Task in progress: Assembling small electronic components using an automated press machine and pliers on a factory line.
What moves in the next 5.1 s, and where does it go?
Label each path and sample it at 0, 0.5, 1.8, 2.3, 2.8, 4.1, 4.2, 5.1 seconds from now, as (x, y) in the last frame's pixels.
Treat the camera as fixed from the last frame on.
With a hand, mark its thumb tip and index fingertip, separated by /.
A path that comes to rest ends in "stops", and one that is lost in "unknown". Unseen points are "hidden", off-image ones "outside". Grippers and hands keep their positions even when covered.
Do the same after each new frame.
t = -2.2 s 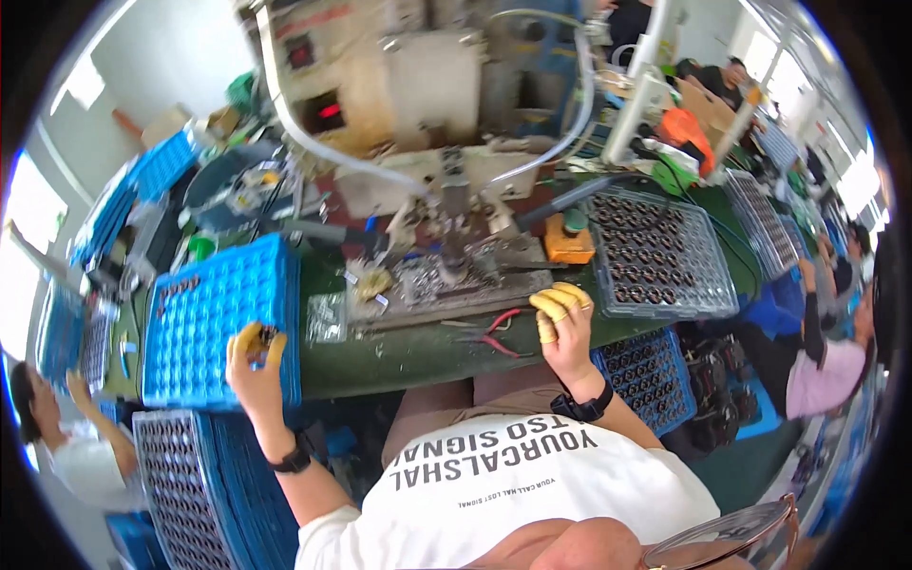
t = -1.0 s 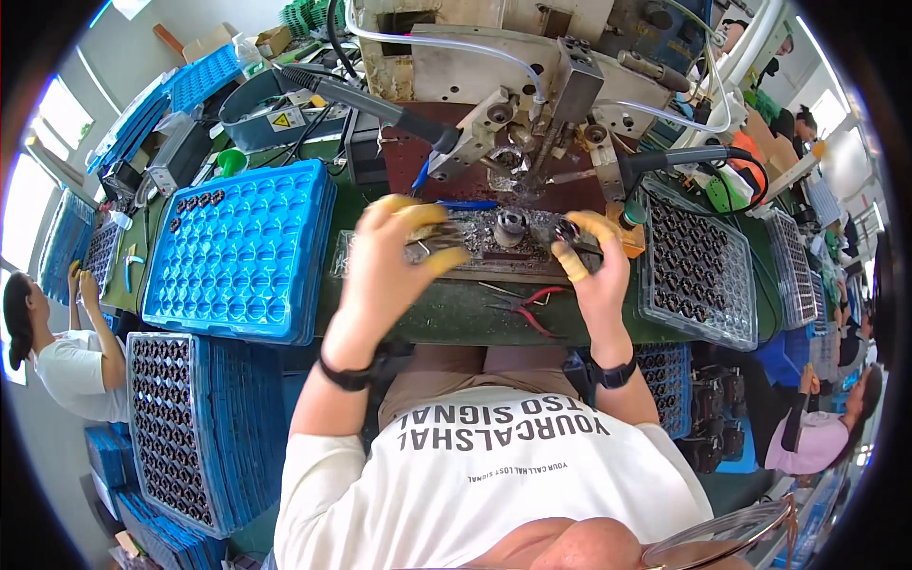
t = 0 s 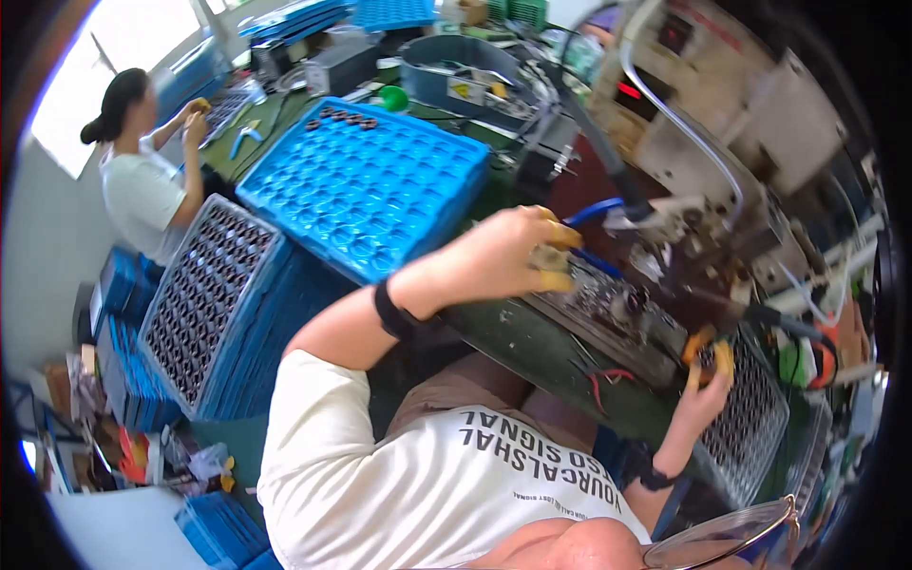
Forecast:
small black ring component with copper coils: (707, 358) (722, 362) (748, 446) hidden hidden hidden hidden hidden
small black ring component with copper coils: (637, 299) (637, 299) (637, 299) (637, 299) (637, 299) (661, 385) (655, 392) (691, 368)
small black ring component with copper coils: (314, 124) hidden (389, 206) (411, 217) (411, 221) (617, 288) (631, 295) (624, 288)
left hand: (569, 289)/(574, 243) (312, 130)/(311, 123) (389, 221)/(386, 194) (410, 233)/(406, 203) (411, 234)/(409, 207) (611, 309)/(619, 270) (625, 314)/(633, 279) (624, 317)/(629, 259)
right hand: (698, 359)/(719, 347) (719, 373)/(731, 358) (753, 437)/(762, 430) (631, 386)/(639, 375) (637, 383)/(645, 372) (644, 386)/(669, 380) (638, 394)/(663, 388) (678, 370)/(702, 364)

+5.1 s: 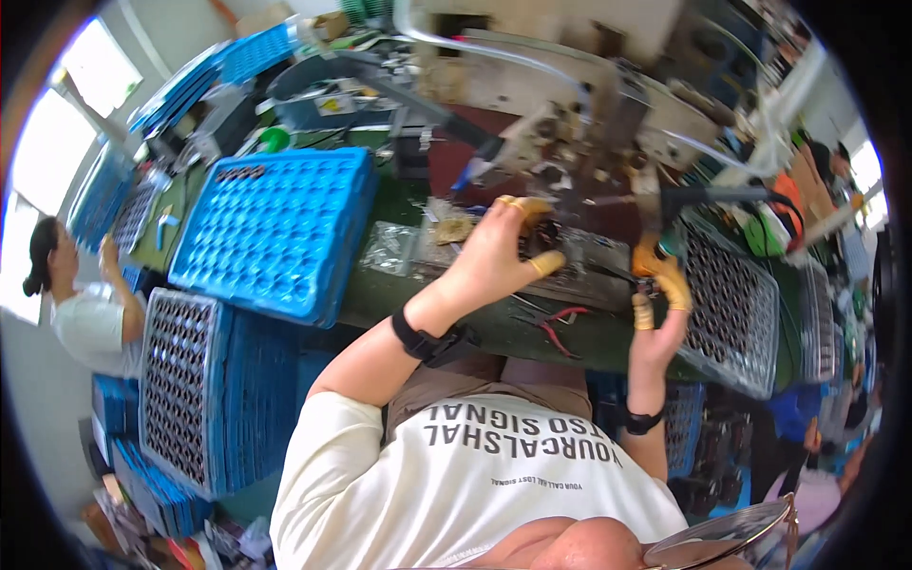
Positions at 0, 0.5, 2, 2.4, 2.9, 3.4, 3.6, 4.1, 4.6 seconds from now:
small black ring component with copper coils: (647, 286) (663, 268) (758, 373) hidden hidden hidden hidden hidden hidden
small black ring component with copper coils: (543, 232) (551, 239) (551, 239) (551, 239) (551, 239) (551, 239) (551, 239) (613, 272) (608, 322)
small black ring component with copper coils: (259, 171) hidden (312, 238) (314, 244) (347, 241) (356, 252) (356, 253) (371, 244) (550, 235)
left hand: (556, 260)/(540, 202) (275, 178)/(274, 172) (324, 235)/(315, 209) (332, 244)/(322, 219) (356, 256)/(346, 231) (365, 267)/(352, 240) (363, 267)/(348, 243) (374, 259)/(361, 232) (561, 258)/(545, 220)
right hand: (636, 292)/(660, 277) (662, 271)/(680, 252) (755, 364)/(763, 355) (612, 333)/(614, 317) (602, 321)/(604, 307) (603, 320)/(604, 308) (594, 299)/(602, 282) (592, 279)/(623, 255) (591, 330)/(618, 312)

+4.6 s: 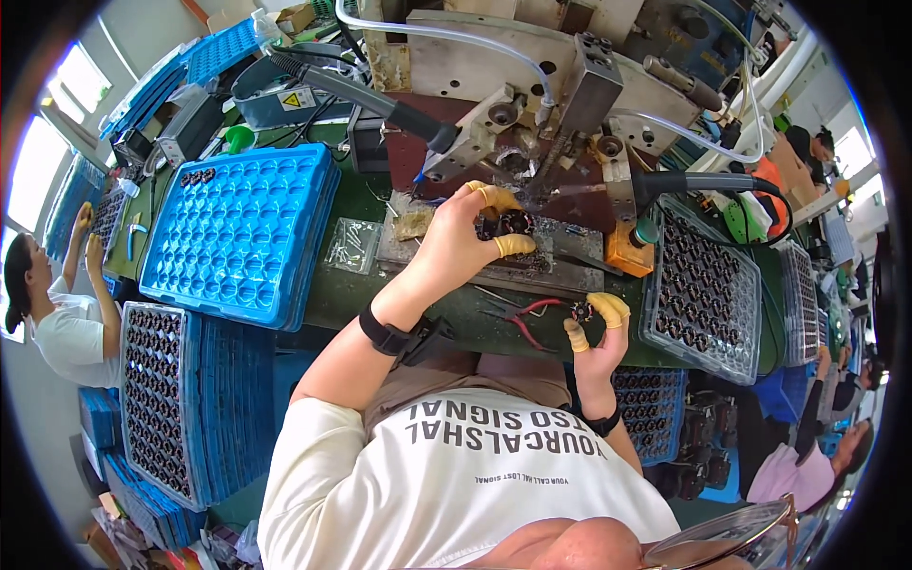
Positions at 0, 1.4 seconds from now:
small black ring component with copper coils: (581, 311) (627, 253)
left hand: (528, 247)/(509, 207) (523, 248)/(500, 182)
right hand: (563, 319)/(591, 299) (618, 258)/(637, 241)

